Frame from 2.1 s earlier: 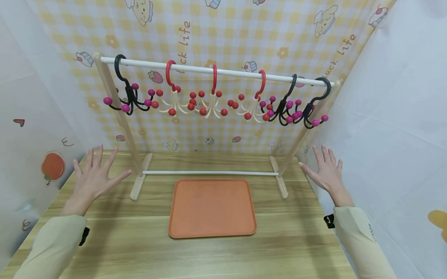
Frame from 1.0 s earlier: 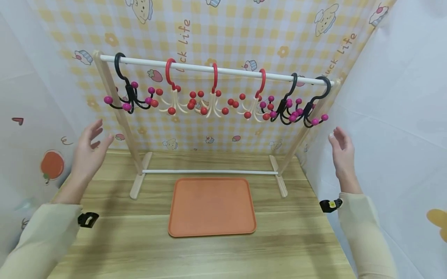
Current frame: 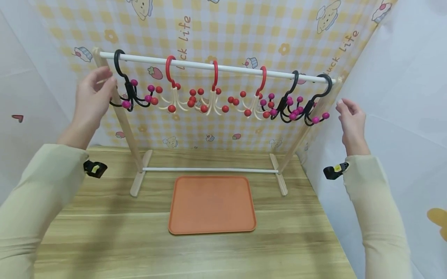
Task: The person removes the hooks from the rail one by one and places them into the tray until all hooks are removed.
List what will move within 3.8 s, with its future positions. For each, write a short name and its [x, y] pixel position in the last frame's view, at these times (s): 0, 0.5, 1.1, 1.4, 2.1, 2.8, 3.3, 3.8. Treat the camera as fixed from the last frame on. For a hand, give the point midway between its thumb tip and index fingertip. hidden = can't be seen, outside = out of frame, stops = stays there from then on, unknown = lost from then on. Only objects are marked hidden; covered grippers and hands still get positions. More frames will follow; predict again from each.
black hook with magenta balls: [129, 89] [129, 89] [130, 88] [130, 90] [129, 84] [126, 100] [139, 121] [154, 140]
left hand: [108, 70] [113, 61] [120, 59] [121, 58] [118, 51] [115, 71] [130, 99] [148, 123]
right hand: [342, 100] [332, 95] [328, 94] stops

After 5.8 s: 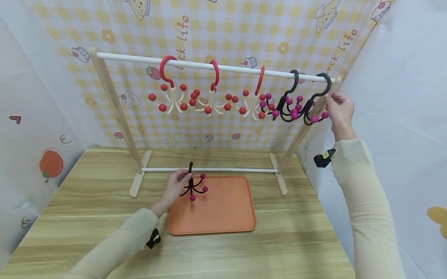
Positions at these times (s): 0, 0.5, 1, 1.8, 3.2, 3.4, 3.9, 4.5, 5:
left hand: [189, 174] [187, 176] [186, 179] [177, 161] [170, 93] [163, 81] [155, 73] [161, 71] [166, 70]

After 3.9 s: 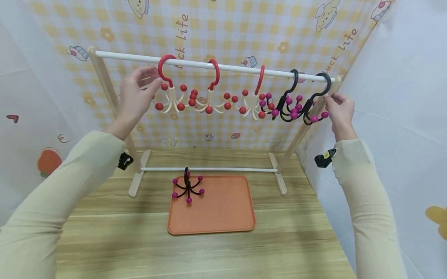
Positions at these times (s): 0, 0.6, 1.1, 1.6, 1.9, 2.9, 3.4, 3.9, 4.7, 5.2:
red and cream hook: [171, 90] [171, 90] [172, 91] [174, 92] [171, 85] [178, 127] [198, 148] [211, 160] [216, 181] [213, 186]
left hand: [155, 72] [160, 70] [165, 69] [165, 65] [161, 59] [175, 108] [194, 130] [208, 145] [216, 172] [213, 180]

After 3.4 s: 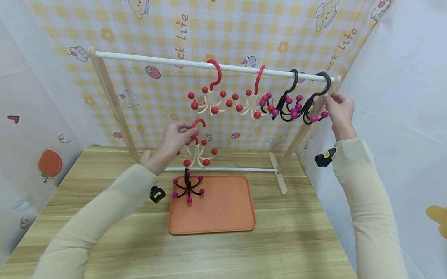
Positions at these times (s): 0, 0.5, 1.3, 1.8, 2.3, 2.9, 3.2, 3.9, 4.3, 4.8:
red and cream hook: [198, 147] [211, 160] [216, 181] [213, 186] stops
left hand: [194, 130] [208, 145] [216, 172] [213, 180] [211, 180] [211, 180] [209, 176] [191, 143] [172, 121] [127, 90]

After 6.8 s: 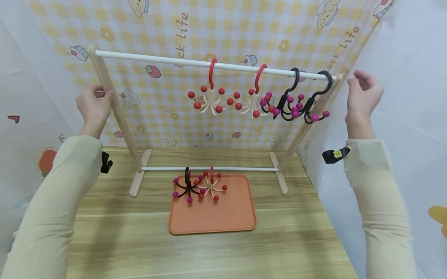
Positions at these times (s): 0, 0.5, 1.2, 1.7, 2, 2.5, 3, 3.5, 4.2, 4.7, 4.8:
red and cream hook: [212, 92] [212, 92] [212, 92] [212, 92] [211, 92] [212, 92] [213, 93] [214, 87] [211, 113] [213, 145] [214, 149]

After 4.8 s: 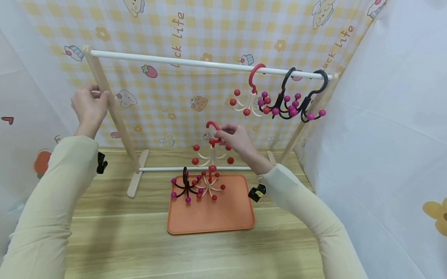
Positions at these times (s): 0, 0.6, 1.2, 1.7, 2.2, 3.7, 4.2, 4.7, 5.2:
red and cream hook: [212, 149] [228, 167] [234, 180] [234, 184] stops
right hand: [213, 132] [228, 153] [236, 168] [236, 173] [235, 175] [255, 131] [260, 106] [253, 87] [247, 80]

